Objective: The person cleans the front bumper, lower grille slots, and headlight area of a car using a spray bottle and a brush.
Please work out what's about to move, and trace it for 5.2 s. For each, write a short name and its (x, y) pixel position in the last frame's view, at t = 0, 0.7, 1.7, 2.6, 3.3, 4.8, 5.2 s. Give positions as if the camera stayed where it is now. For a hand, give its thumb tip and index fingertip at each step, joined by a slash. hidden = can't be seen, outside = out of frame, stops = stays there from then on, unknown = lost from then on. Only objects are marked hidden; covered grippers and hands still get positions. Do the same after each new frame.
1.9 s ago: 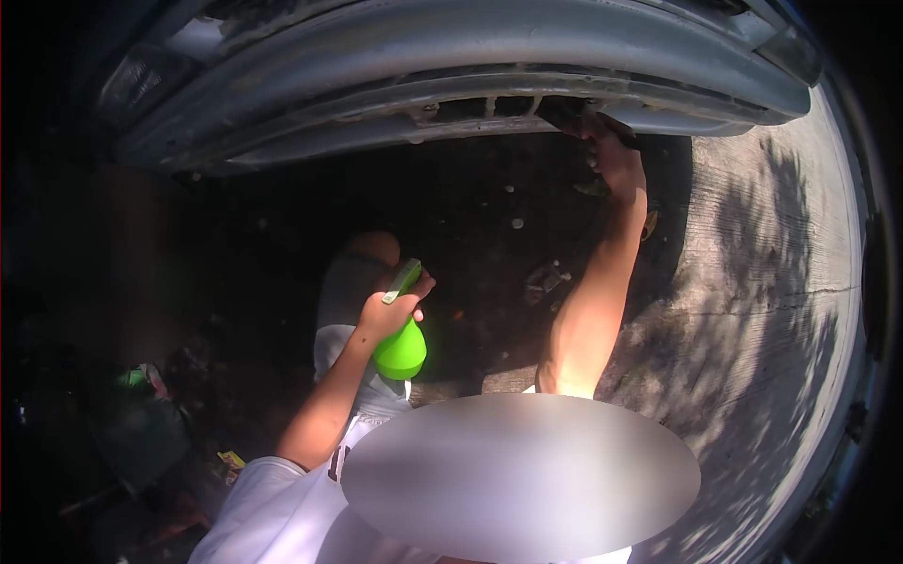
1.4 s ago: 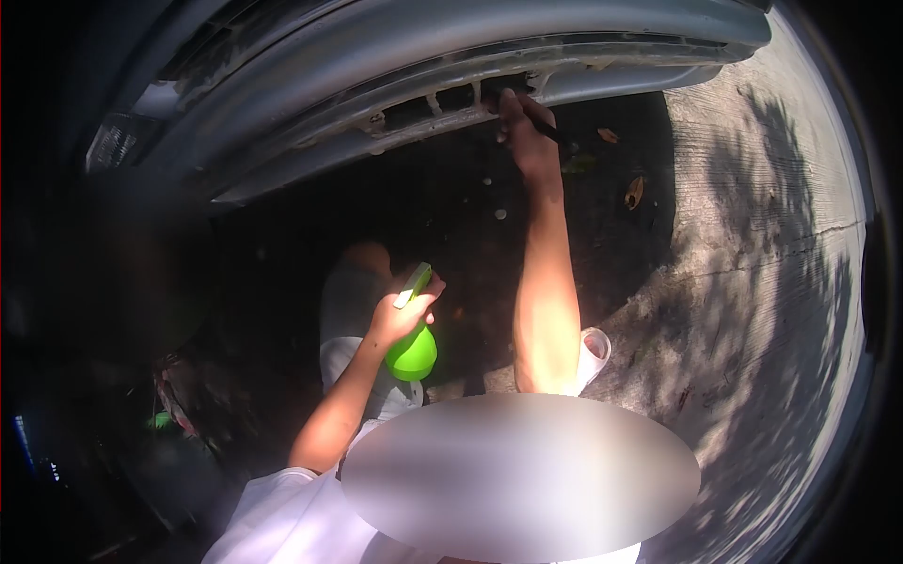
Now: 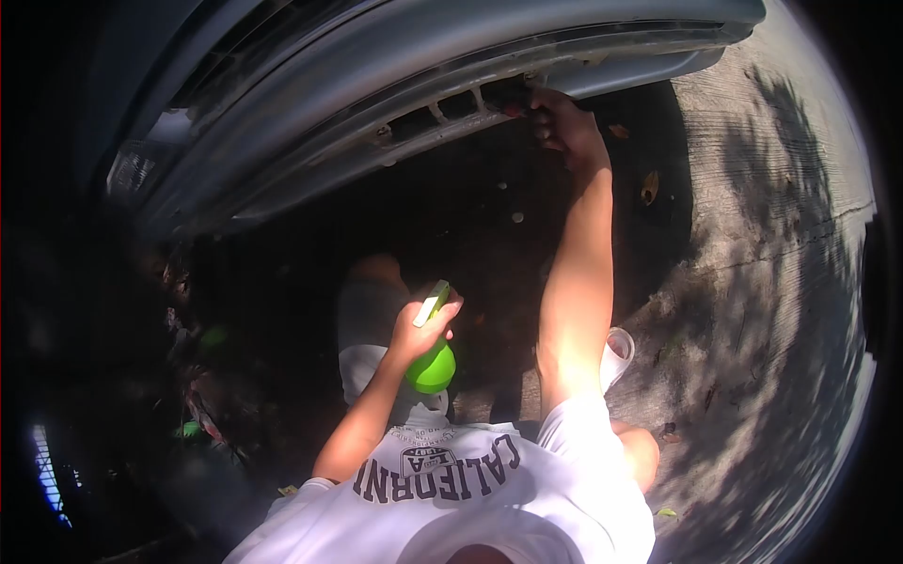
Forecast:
green spray bottle: (430, 352) (430, 362) (422, 368) (435, 374) (424, 375) (432, 387) (432, 386)
black and red detailing brush: (543, 116) (476, 156) (498, 123) (468, 142) (421, 149) (423, 164) (420, 167)
left hand: (454, 305)/(457, 305) (455, 312)/(457, 315) (454, 316)/(447, 330) (471, 329)/(465, 335) (454, 329)/(448, 338) (455, 344)/(452, 340) (458, 346)/(455, 341)
right hand: (537, 94)/(533, 104) (463, 133)/(464, 130) (479, 109)/(481, 132) (446, 117)/(448, 132) (395, 131)/(392, 156) (401, 144)/(404, 157) (401, 148)/(404, 155)

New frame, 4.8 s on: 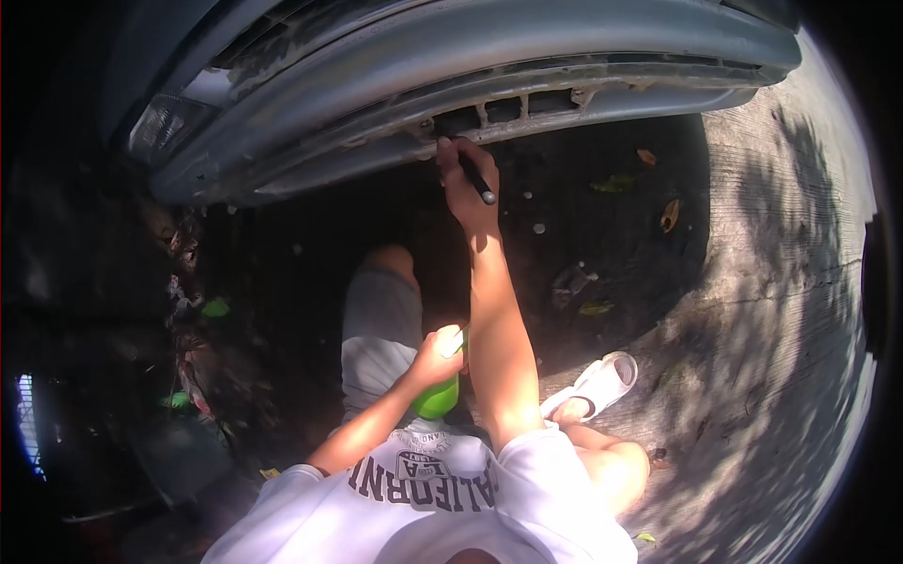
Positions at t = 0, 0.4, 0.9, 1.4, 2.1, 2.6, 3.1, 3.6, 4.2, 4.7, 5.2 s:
green spray bottle: (439, 386) (439, 386) (433, 389) (432, 392) (441, 386) (434, 383) (427, 384) (422, 381) (430, 228) (360, 292) (373, 325)
black and red detailing brush: (464, 162) (461, 165) (444, 162) (488, 136) (476, 135) (479, 134) (470, 165) (458, 153) (516, 180) (440, 150) (465, 173)
left hand: (468, 346)/(464, 342) (470, 349)/(467, 344) (467, 349)/(462, 338) (475, 351)/(469, 347) (481, 347)/(473, 344) (474, 341)/(466, 346) (459, 346)/(455, 351) (450, 338)/(450, 346) (462, 156)/(463, 155) (371, 227)/(374, 235) (380, 266)/(385, 268)
right hand: (445, 139)/(445, 153) (445, 143)/(445, 151) (436, 141)/(440, 151) (487, 115)/(483, 133) (457, 125)/(457, 147) (466, 118)/(457, 136) (456, 137)/(457, 144) (450, 122)/(453, 136) (493, 151)/(488, 174) (435, 130)/(439, 138) (439, 148)/(442, 163)

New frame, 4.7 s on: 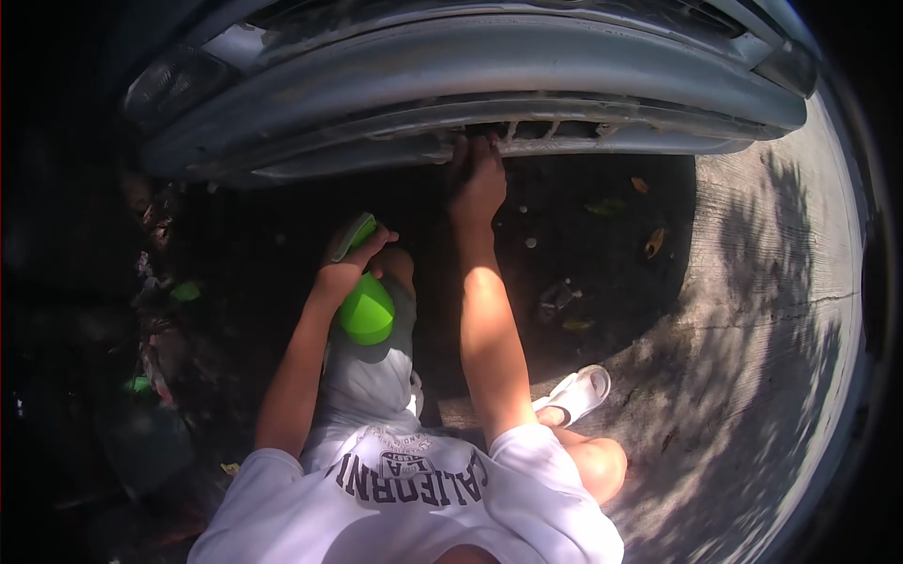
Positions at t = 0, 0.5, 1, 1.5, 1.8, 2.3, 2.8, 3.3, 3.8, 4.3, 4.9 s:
green spray bottle: (365, 293) (376, 329) (376, 336) (383, 351) (385, 355) (414, 366) (503, 364) (629, 365) (653, 376) (685, 376) (663, 355)
black and red detailing brush: (467, 158) (491, 186) (478, 195) (466, 177) (465, 182) (640, 206) (721, 203) (765, 182) (790, 169) (779, 169) (788, 167)
left hand: (385, 227)/(385, 234) (389, 268)/(392, 271) (396, 273)/(401, 274) (408, 304)/(415, 300) (400, 304)/(411, 301) (448, 320)/(451, 319) (534, 319)/(528, 317) (642, 311)/(632, 307) (661, 316)/(652, 311) (692, 316)/(686, 310) (677, 305)/(669, 296)
right hand: (466, 137)/(466, 146) (470, 157)/(466, 171) (467, 180)/(476, 183) (450, 159)/(458, 165) (457, 160)/(461, 170) (652, 182)/(623, 195) (732, 191)/(717, 192) (765, 151)/(750, 167) (787, 150)/(777, 163) (774, 148)/(766, 166) (777, 144)/(772, 164)

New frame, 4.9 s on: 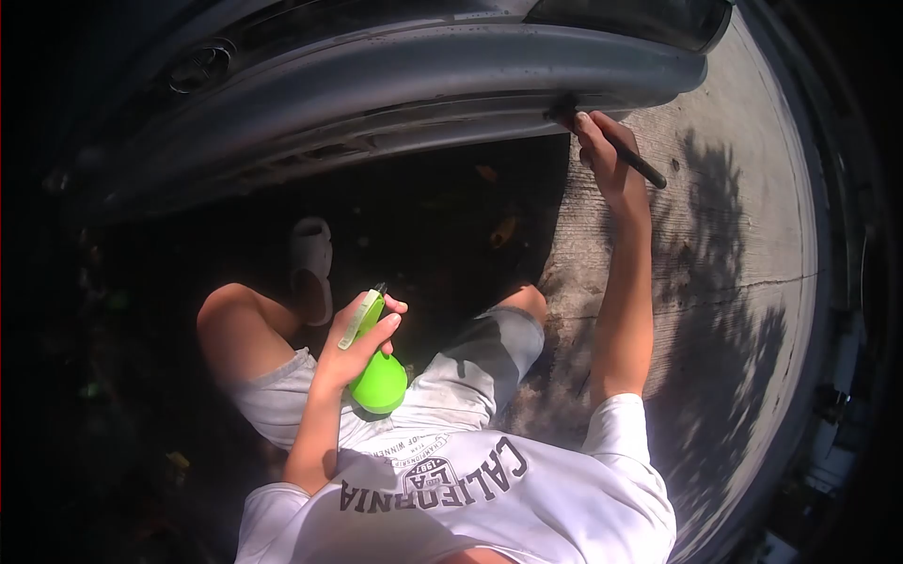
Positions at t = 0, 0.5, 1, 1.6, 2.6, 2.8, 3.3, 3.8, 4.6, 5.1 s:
green spray bottle: (375, 368) (367, 374) (376, 402) (395, 379) (433, 379) (430, 385) (439, 390) (440, 386) (446, 321) (486, 180)
black and red detailing brush: (605, 140) (537, 140) (425, 138) (618, 147) (695, 151) (644, 153) (603, 131) (651, 155) (584, 134) (623, 177)
left hand: (397, 320)/(396, 309) (386, 324)/(382, 317) (385, 352)/(379, 344) (418, 331)/(415, 325) (479, 341)/(478, 330) (477, 346)/(475, 337) (485, 352)/(482, 342) (477, 349)/(475, 340) (464, 262)/(459, 247) (519, 131)/(503, 145)
right hand: (581, 112)/(576, 140) (510, 113)/(510, 145) (418, 129)/(416, 144) (619, 126)/(604, 147) (705, 122)/(694, 134) (653, 125)/(642, 139) (590, 96)/(577, 109) (657, 121)/(644, 130) (586, 101)/(574, 115) (631, 146)/(617, 157)

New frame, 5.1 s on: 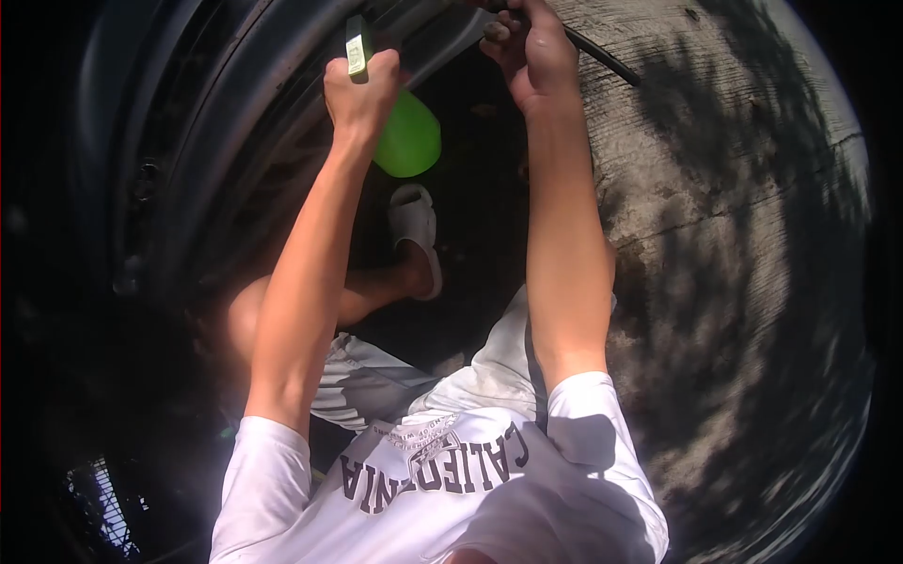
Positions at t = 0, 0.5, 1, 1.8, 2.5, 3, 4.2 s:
green spray bottle: (397, 121) (367, 223) (417, 281) (425, 294) (434, 305) (406, 269) (281, 226)
black and red detailing brush: (550, 23) (426, 35) (413, 34) (337, 75) (442, 14) (550, 122) (404, 40)
left hand: (390, 56)/(395, 78) (346, 159)/(352, 161) (407, 226)/(409, 239) (427, 239)/(420, 246) (435, 243)/(434, 250) (403, 202)/(401, 201) (306, 133)/(304, 137)
right hand: outside/(516, 5) (396, 2)/(381, 35) outside/(367, 24) (298, 64)/(302, 88) outside/(364, 19) (517, 102)/(507, 89) (343, 19)/(347, 49)

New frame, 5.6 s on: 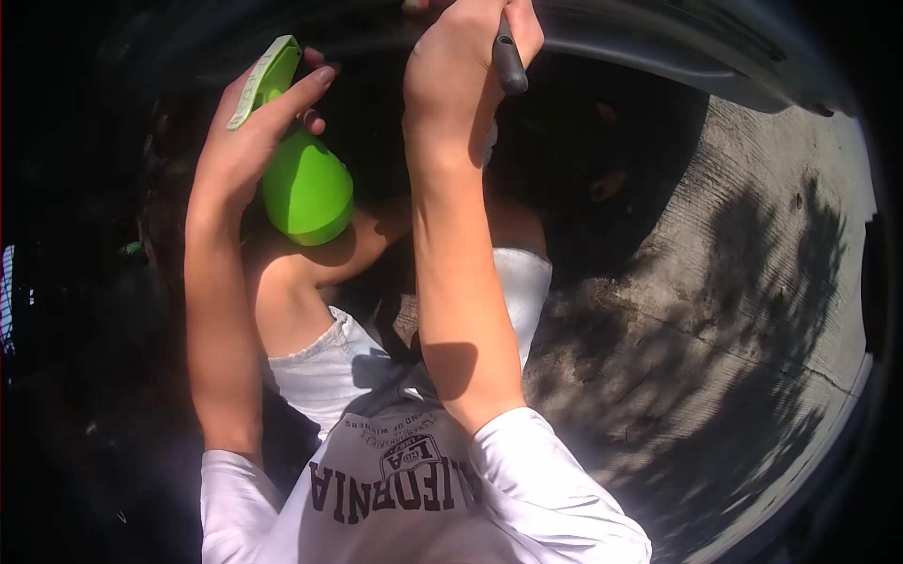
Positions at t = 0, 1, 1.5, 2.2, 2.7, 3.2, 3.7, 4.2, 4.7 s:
green spray bottle: (299, 166) (375, 87) (333, 118) (322, 119) (281, 140) (291, 135) (222, 183) (231, 175) (236, 175)
black and red detailing brush: (501, 28) (590, 69) (647, 95) (555, 114) (478, 139) (401, 128) (392, 102) (322, 88) (309, 87)
left hand: (330, 69)/(325, 66) outside (352, 20)/(361, 8) (333, 20)/(339, 11) (262, 57)/(282, 41) (346, 46)/(340, 71) (225, 98)/(222, 106) (231, 94)/(225, 104) (237, 96)/(230, 106)
right hand: outside outside/(537, 3) (658, 13)/(594, 10) (569, 16)/(497, 24) (500, 14)/(429, 52) (398, 53)/(358, 84) (393, 23)/(349, 68) (327, 10)/(303, 49) (319, 4)/(301, 48)

